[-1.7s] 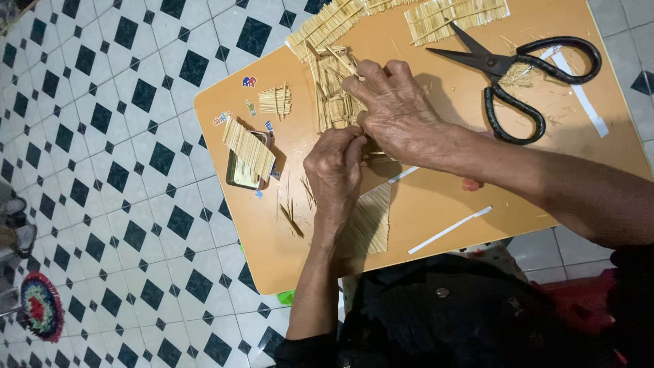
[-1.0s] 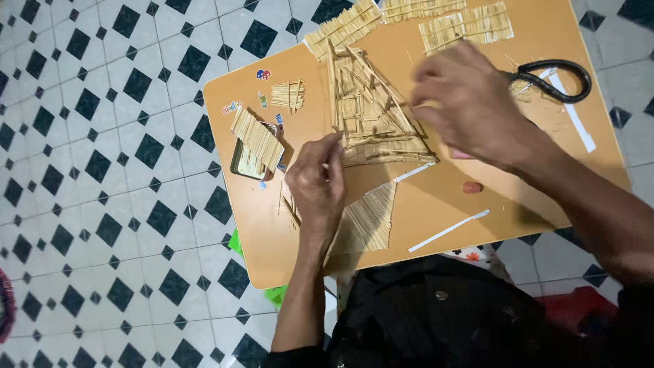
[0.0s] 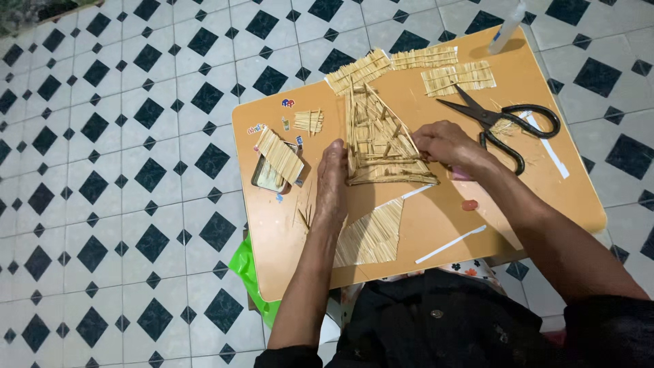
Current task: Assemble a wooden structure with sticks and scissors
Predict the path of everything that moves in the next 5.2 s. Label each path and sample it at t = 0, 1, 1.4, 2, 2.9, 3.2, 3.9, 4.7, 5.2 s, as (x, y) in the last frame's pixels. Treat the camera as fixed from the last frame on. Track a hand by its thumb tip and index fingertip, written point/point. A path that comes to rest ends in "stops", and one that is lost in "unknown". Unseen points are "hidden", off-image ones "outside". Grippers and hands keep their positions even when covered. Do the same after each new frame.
triangular wooden stick structure: (380, 143) (393, 148) (374, 163) (357, 157) (346, 170) (350, 172) (337, 173) (371, 197) (374, 201)
black scissors: (495, 121) (495, 121) (495, 121) (495, 121) (494, 124) (497, 125) (563, 188) (535, 176) (517, 199)
left hand: (335, 143)/(343, 140) (331, 137)/(347, 135) (305, 150)/(344, 119) (293, 153)/(355, 111) (283, 155)/(329, 135) (288, 153)/(324, 135) (287, 184)/(305, 138) (295, 170)/(332, 141) (293, 178)/(342, 150)
right hand: (419, 143)/(415, 146) (423, 142)/(413, 147) (409, 157)/(396, 151) (496, 118)/(487, 113) (512, 145)/(511, 110) (515, 145)/(509, 112) (551, 223)/(535, 165) (527, 242)/(518, 131) (510, 260)/(502, 172)

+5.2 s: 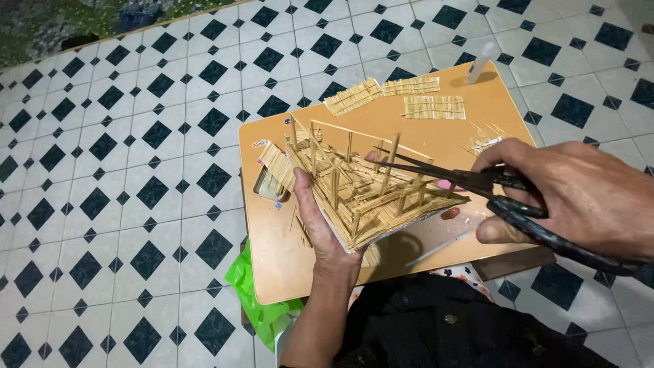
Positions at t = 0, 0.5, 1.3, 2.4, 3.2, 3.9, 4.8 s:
triangular wooden stick structure: (366, 191) (359, 193) (357, 197) (361, 204) (360, 203) (365, 192) (367, 194)
black scissors: (485, 186) (464, 187) (453, 191) (455, 197) (454, 196) (449, 182) (449, 183)
left hand: (296, 168)/(338, 148) (293, 173)/(326, 149) (289, 176)/(325, 158) (293, 187)/(329, 159) (291, 189)/(325, 158) (306, 180)/(334, 147) (310, 180)/(355, 155)
right hand: (482, 239)/(474, 167) (460, 238)/(464, 173) (447, 244)/(451, 177) (450, 222)/(444, 193) (458, 200)/(455, 191) (463, 181)/(459, 175) (439, 223)/(448, 175)

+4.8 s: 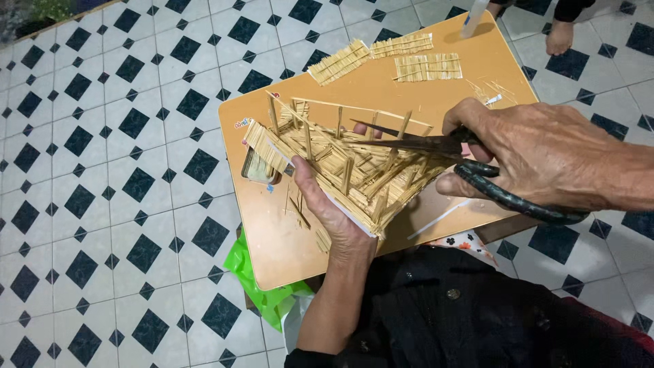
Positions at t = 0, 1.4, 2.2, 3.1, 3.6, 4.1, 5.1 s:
triangular wooden stick structure: (363, 169) (359, 172) (339, 160) (369, 120) (377, 119) (355, 130) (355, 130)
black scissors: (455, 148) (478, 130) (479, 111) (481, 98) (492, 92) stops
left hand: (298, 158)/(347, 126) (295, 162)/(343, 129) (280, 156)/(317, 116) (315, 115)/(343, 86) (322, 110)/(362, 85) (311, 121)/(335, 97) (296, 134)/(317, 101)
right hand: (444, 193)/(449, 139) (490, 160)/(475, 118) (495, 130)/(490, 92) (508, 101)/(484, 81) (457, 94)/(453, 81) (387, 127)/(397, 116) (438, 70)/(424, 65)

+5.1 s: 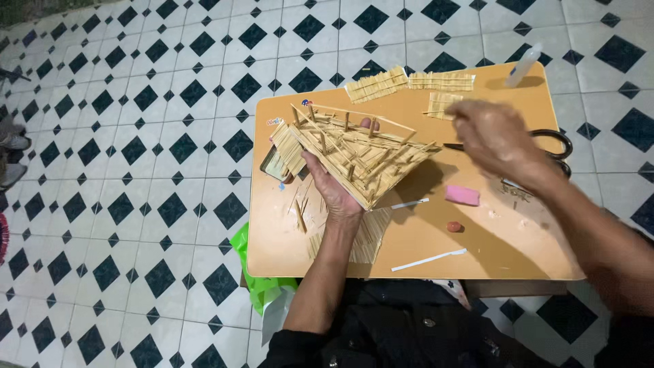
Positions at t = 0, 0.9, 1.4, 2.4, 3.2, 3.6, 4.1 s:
triangular wooden stick structure: (363, 158) (379, 156) (383, 154) stops
left hand: (305, 151)/(337, 123) (324, 161)/(361, 143) (332, 165)/(359, 157) (350, 167)/(362, 160) (354, 171)/(354, 161) (351, 179)/(350, 168) (362, 173)/(357, 159)
right hand: (457, 121)/(447, 112) (446, 135)/(444, 134) (444, 134)/(440, 131) (449, 131)/(445, 130) (456, 131)/(444, 127) (459, 136)/(446, 137) (463, 124)/(449, 126)

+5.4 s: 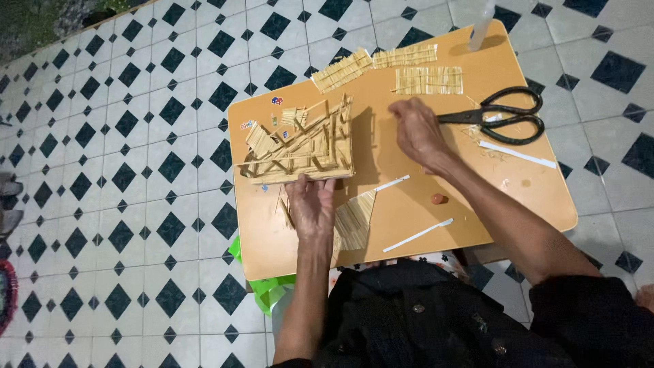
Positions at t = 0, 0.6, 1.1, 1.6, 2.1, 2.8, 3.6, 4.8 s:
triangular wooden stick structure: (307, 151) (344, 137) (359, 132) (352, 137) (351, 145) stops
left hand: (304, 177)/(295, 178) (334, 156)/(326, 159) (353, 151)/(343, 150) (338, 161)/(336, 157) (316, 190)/(304, 176) (302, 183)/(279, 158) stops
right hand: (404, 123)/(391, 112) (404, 124)/(401, 103) (402, 136)/(398, 124) (395, 147)/(392, 132) (393, 153)/(393, 136) (394, 154)/(401, 133) (397, 162)/(395, 137) (386, 135)/(366, 124)

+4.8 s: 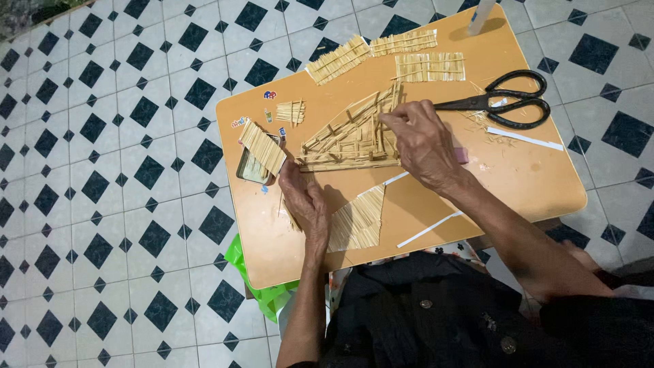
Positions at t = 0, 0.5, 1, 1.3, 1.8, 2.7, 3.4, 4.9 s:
flat triangular stick panel: (356, 222) (356, 222) (355, 227) (347, 236) (351, 233) (363, 212) (357, 120) (349, 129)
left hand: (310, 185)/(287, 162) (298, 193)/(282, 170) (348, 258)/(336, 236) (362, 261)/(330, 234) (340, 244)/(329, 216) (343, 210)/(348, 213) (339, 108)/(341, 100) (325, 115)/(334, 107)
right hand: (400, 127)/(379, 117) (411, 127)/(394, 115) (379, 221)/(362, 199) (371, 246)/(341, 217) (376, 242)/(345, 213) (397, 203)/(393, 187) (402, 116)/(392, 110) (397, 140)/(383, 125)

